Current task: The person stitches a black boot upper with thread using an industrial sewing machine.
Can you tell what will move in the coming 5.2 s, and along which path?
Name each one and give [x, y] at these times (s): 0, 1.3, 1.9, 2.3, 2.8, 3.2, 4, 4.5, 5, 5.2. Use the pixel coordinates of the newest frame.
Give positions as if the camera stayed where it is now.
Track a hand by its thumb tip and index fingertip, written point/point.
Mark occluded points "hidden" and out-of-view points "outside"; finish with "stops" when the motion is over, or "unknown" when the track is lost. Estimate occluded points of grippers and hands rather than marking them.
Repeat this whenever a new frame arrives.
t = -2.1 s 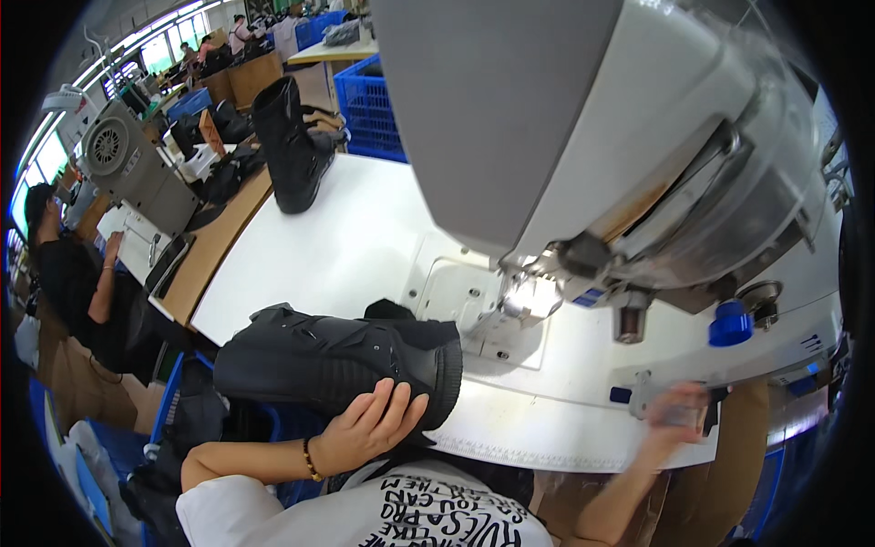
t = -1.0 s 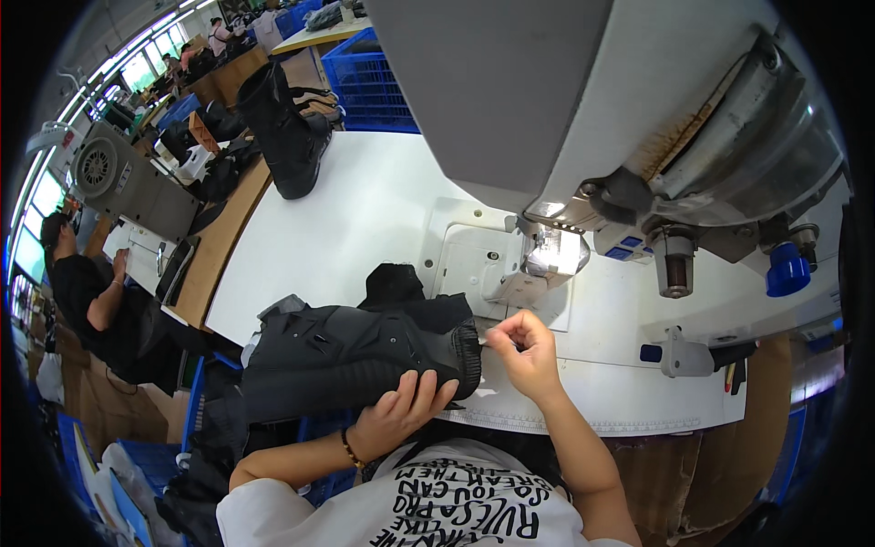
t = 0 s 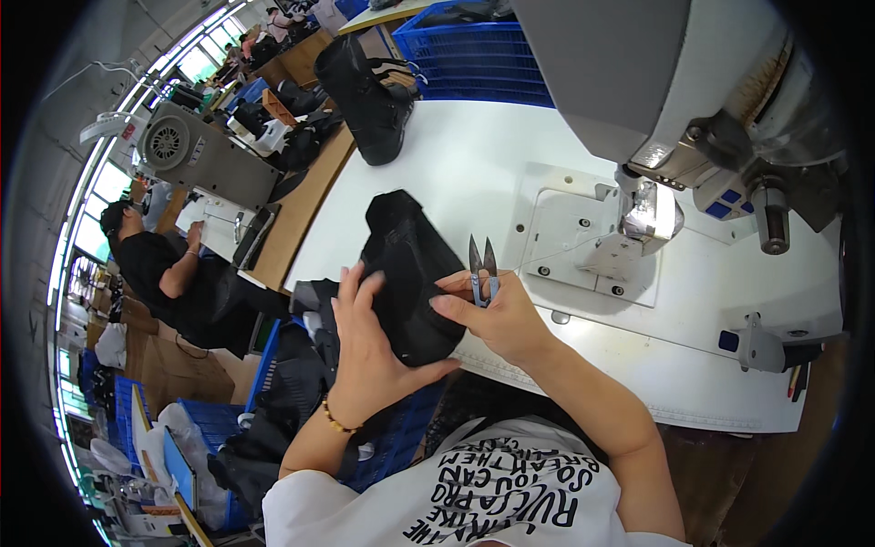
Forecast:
black boot upper: [383, 308] [365, 344] [355, 358] [366, 360] [350, 300] [421, 288] [443, 259] [446, 259] [467, 248] [468, 244]
thread snips: [483, 273] [412, 355] [390, 376] [430, 331] [492, 352] [544, 277] [532, 300] [512, 292] [500, 289] [475, 279]
left hand: [446, 362]/[387, 279] [380, 432]/[336, 318] [369, 445]/[323, 331] [373, 448]/[326, 330] [385, 388]/[312, 247] [482, 332]/[468, 210] [489, 320]/[453, 292] [467, 292]/[436, 292] [458, 261]/[436, 270] [441, 267]/[417, 276]
right hand: [434, 301]/[432, 289] [400, 366]/[409, 359] [380, 394]/[386, 363] [422, 307]/[415, 353] [439, 441]/[429, 305] [504, 283]/[502, 277] [494, 310]/[495, 311] [496, 296]/[504, 287] [500, 313]/[523, 281] [482, 301]/[499, 279]

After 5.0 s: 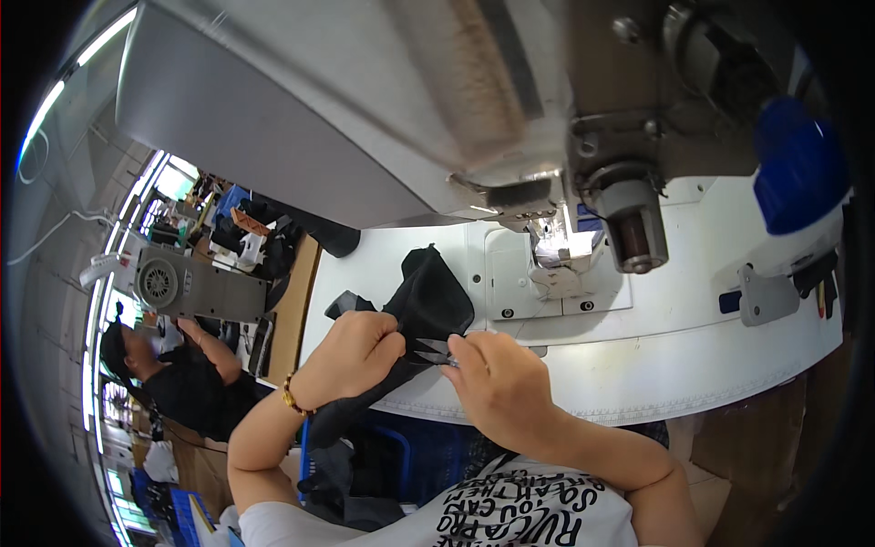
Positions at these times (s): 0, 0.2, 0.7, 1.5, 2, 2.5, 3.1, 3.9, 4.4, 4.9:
black boot upper: [403, 325] [402, 322] [399, 325] [394, 332] [395, 334] [397, 327] [403, 330] [417, 364] [454, 383] [507, 385]
thread snips: [440, 354] [416, 352] [416, 363] [440, 365] [459, 355] [447, 333] [493, 323] [504, 329] [593, 322] hidden
left hand: [397, 340]/[383, 352] [384, 350]/[367, 362] [394, 365]/[377, 383] [414, 370]/[397, 385] [415, 373]/[400, 387] [425, 362]/[409, 374] [434, 368]/[420, 358] [447, 301]/[432, 307] [492, 279]/[487, 272] [523, 268]/[533, 255]
right hand: [450, 374]/[457, 342] [430, 367]/[436, 346] [439, 374]/[437, 360] [437, 368]/[444, 362] [448, 360]/[454, 333] [440, 342]/[460, 337] [465, 336]/[477, 327] [483, 355]/[479, 355] [542, 332]/[556, 347] [590, 271]/[595, 240]

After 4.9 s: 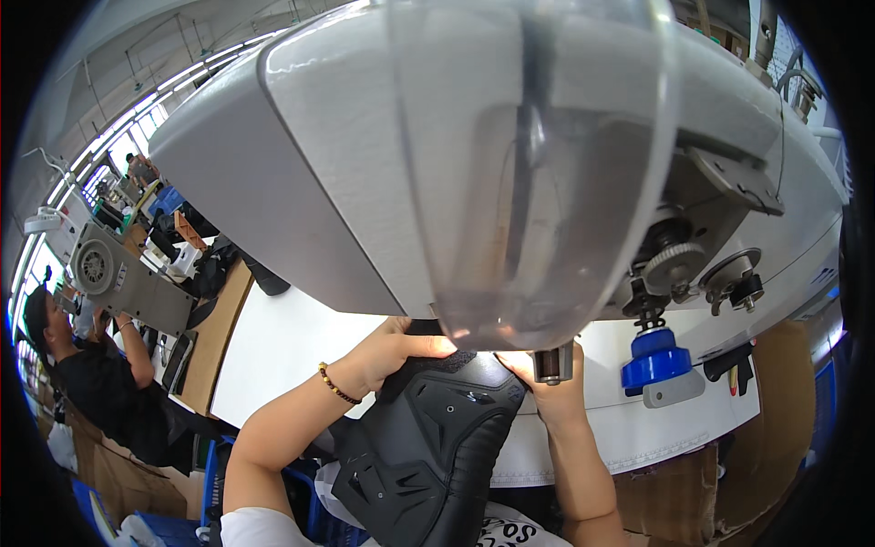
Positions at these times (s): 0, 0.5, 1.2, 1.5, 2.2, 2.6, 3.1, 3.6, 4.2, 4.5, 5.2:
black boot upper: [427, 444] [424, 447] [419, 452] [412, 442] [416, 448] [398, 427] [399, 428] [390, 409] [357, 368] [342, 369] [343, 374]
left hand: [451, 347]/[461, 335] [445, 340]/[450, 336] [453, 348]/[453, 337] [453, 337]/[455, 323] [447, 321]/[449, 306] [439, 320]/[444, 307] [454, 338]/[456, 318] [440, 340]/[440, 315] [427, 471]/[454, 410] [421, 385]/[452, 363] [414, 397]/[436, 371]
right hand: [509, 355]/[518, 329] [515, 351]/[532, 325] [507, 364]/[508, 340] [502, 366]/[501, 339] [510, 345]/[513, 341] [504, 361]/[518, 346] [504, 355]/[521, 341] [506, 348]/[515, 341] [481, 375]/[474, 359] [471, 385]/[480, 395] [469, 391]/[462, 375]

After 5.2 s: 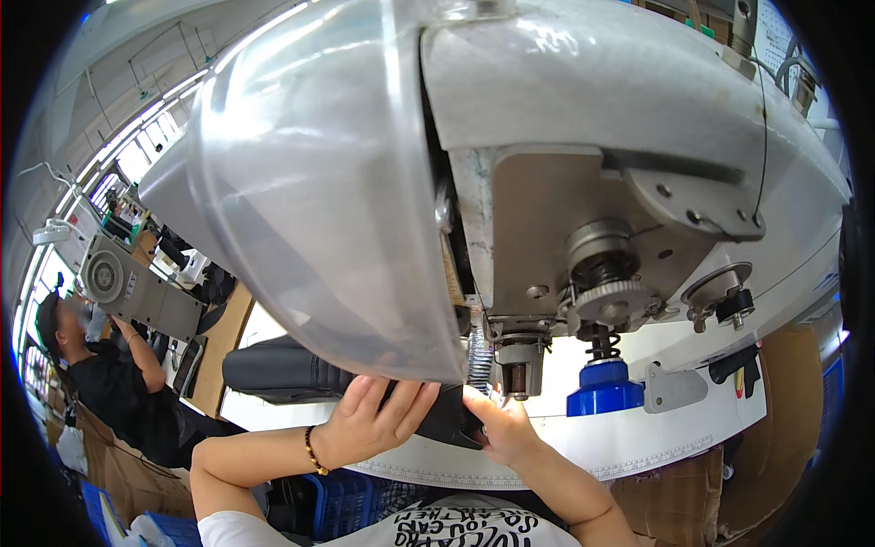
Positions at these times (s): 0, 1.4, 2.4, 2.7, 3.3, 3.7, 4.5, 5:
black boot upper: [342, 379] [364, 394] [356, 359] [366, 358] [363, 366] [363, 377] [363, 364] [361, 373]
thread snips: hidden hidden hidden [490, 400] [509, 396] [504, 402] [511, 399] [513, 398]
left hand: [410, 402]/[429, 377] [445, 406]/[458, 380] [421, 386]/[443, 364] [413, 399]/[427, 379] [410, 407]/[431, 378] [425, 404]/[444, 379] [425, 395]/[441, 370] [422, 395]/[437, 370]
right hand: [466, 396]/[459, 380] [483, 391]/[479, 387] [463, 389]/[462, 374] [449, 405]/[463, 390] [467, 393]/[482, 413] [467, 397]/[482, 411] [472, 396]/[466, 389] [511, 380]/[522, 363]

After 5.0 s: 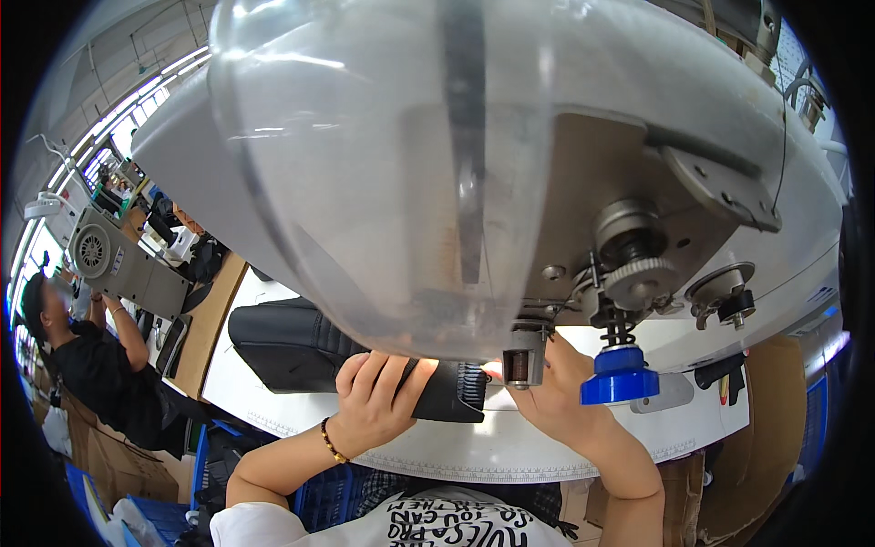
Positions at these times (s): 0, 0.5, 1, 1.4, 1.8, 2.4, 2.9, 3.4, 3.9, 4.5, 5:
right hand: [502, 373]/[514, 356] [497, 360]/[501, 355] [475, 393]/[486, 375] [469, 390]/[476, 361] [502, 383]/[520, 346] [511, 362]/[518, 356] [499, 359]/[497, 344] [509, 373]/[510, 355] [471, 400]/[478, 385] [476, 390]/[493, 383] [509, 354]/[519, 348]

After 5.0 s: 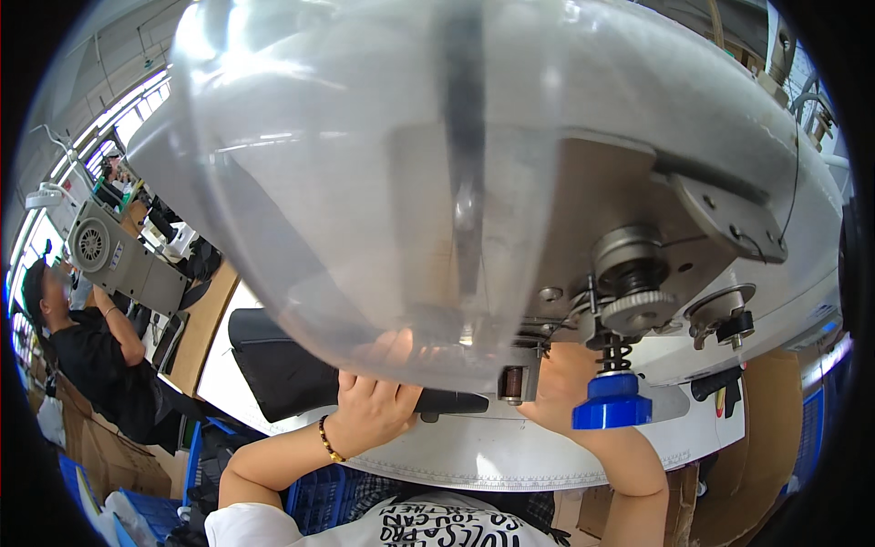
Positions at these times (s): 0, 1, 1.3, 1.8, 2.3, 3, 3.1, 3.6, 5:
black boot upper: [342, 372] [338, 374] [340, 377] [340, 369] [336, 378] [348, 366] [350, 362] [343, 338] [351, 375]
left hand: [404, 392]/[421, 349] [398, 394]/[425, 351] [410, 385]/[421, 358] [403, 385]/[423, 355] [404, 393]/[423, 357] [413, 399]/[434, 347] [414, 398]/[434, 349] [393, 382]/[417, 337] [429, 417]/[447, 385]
right hand: [506, 363]/[516, 358] [500, 367]/[497, 361] [487, 374]/[487, 368] [501, 392]/[522, 374] [474, 393]/[493, 404] [479, 381]/[491, 389] [477, 385]/[477, 372] [437, 414]/[456, 397] [470, 421]/[471, 401]

